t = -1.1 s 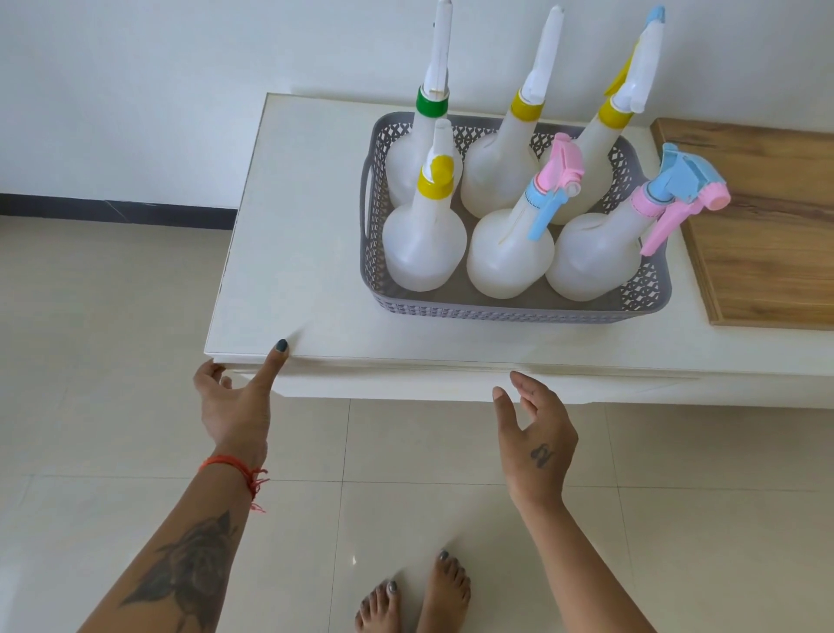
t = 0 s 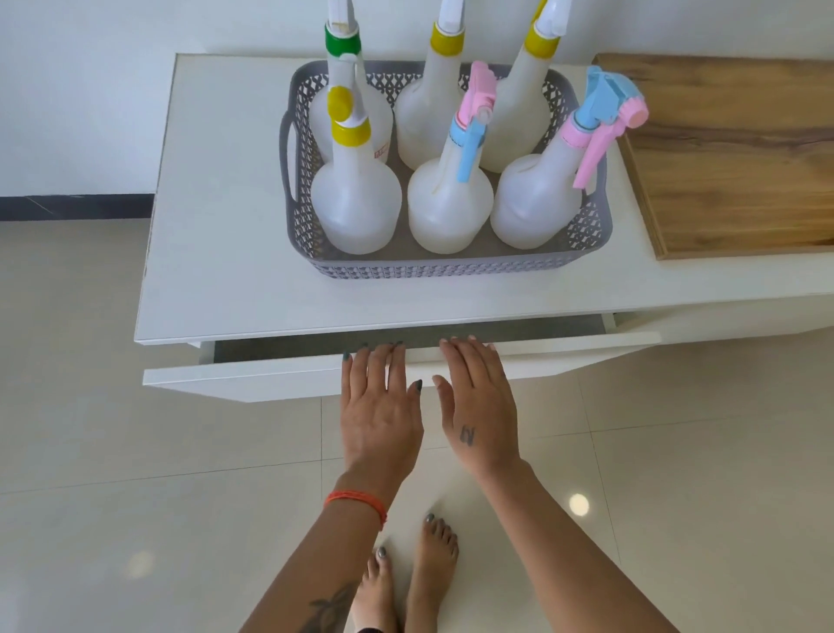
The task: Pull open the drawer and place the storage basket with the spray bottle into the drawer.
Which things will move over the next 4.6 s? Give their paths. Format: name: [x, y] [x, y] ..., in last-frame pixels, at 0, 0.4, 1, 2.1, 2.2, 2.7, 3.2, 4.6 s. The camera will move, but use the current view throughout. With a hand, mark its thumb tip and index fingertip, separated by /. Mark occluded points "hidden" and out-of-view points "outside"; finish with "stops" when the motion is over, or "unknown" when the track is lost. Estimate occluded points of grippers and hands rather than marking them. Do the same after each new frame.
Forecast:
white drawer: [407, 355] [411, 365] [418, 399] [427, 460] [428, 465] [430, 469] [431, 491] [431, 491]
left hand: [413, 376]/[394, 339] [405, 422]/[402, 408] [416, 527]/[412, 511] outside outside outside [387, 492]/[375, 466] [285, 167]/[287, 136]
right hand: [443, 373]/[450, 346] [452, 406]/[450, 401] [462, 508]/[462, 502] outside outside outside [577, 484]/[587, 443] [597, 165]/[597, 148]

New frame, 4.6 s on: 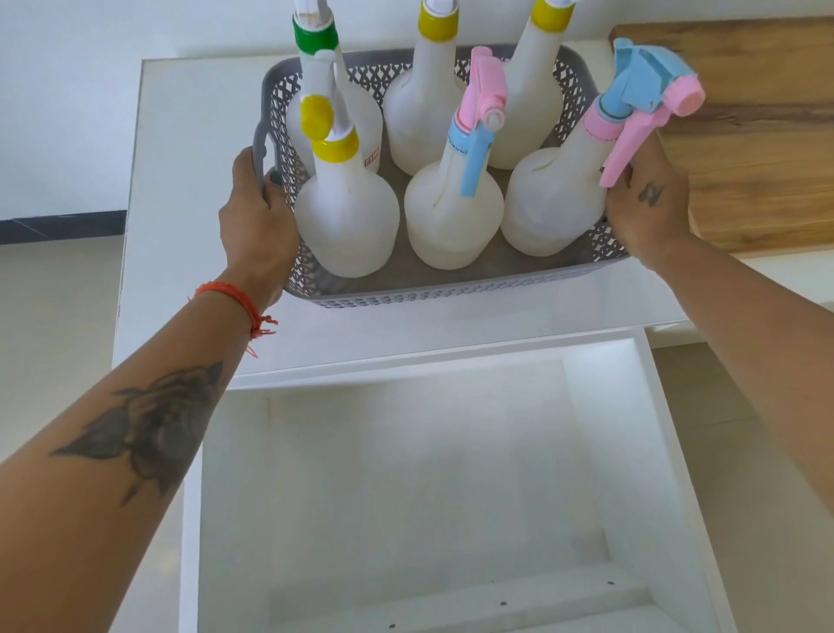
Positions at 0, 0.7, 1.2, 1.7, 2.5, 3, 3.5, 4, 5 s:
white drawer: [437, 509] [437, 509] [437, 509] [437, 509] [437, 509] [437, 509] [442, 483] [433, 413] [419, 361]
gray basket with spray bottles: [446, 180] [453, 381] [452, 565] [434, 507] [435, 503] [435, 503] [435, 503] [435, 503] hidden
left hand: [262, 187]/[264, 149] [175, 397]/[180, 348] [264, 601]/[240, 550] [308, 525]/[298, 511] [313, 511]/[291, 481] outside outside [413, 598]/[279, 624] [382, 370]/[279, 374]
right hand: [624, 161]/[623, 140] [708, 344]/[725, 368] [632, 533]/[636, 507] [557, 497]/[564, 489] [545, 497]/[562, 463] outside outside [505, 576]/[587, 541] [470, 351]/[551, 337]

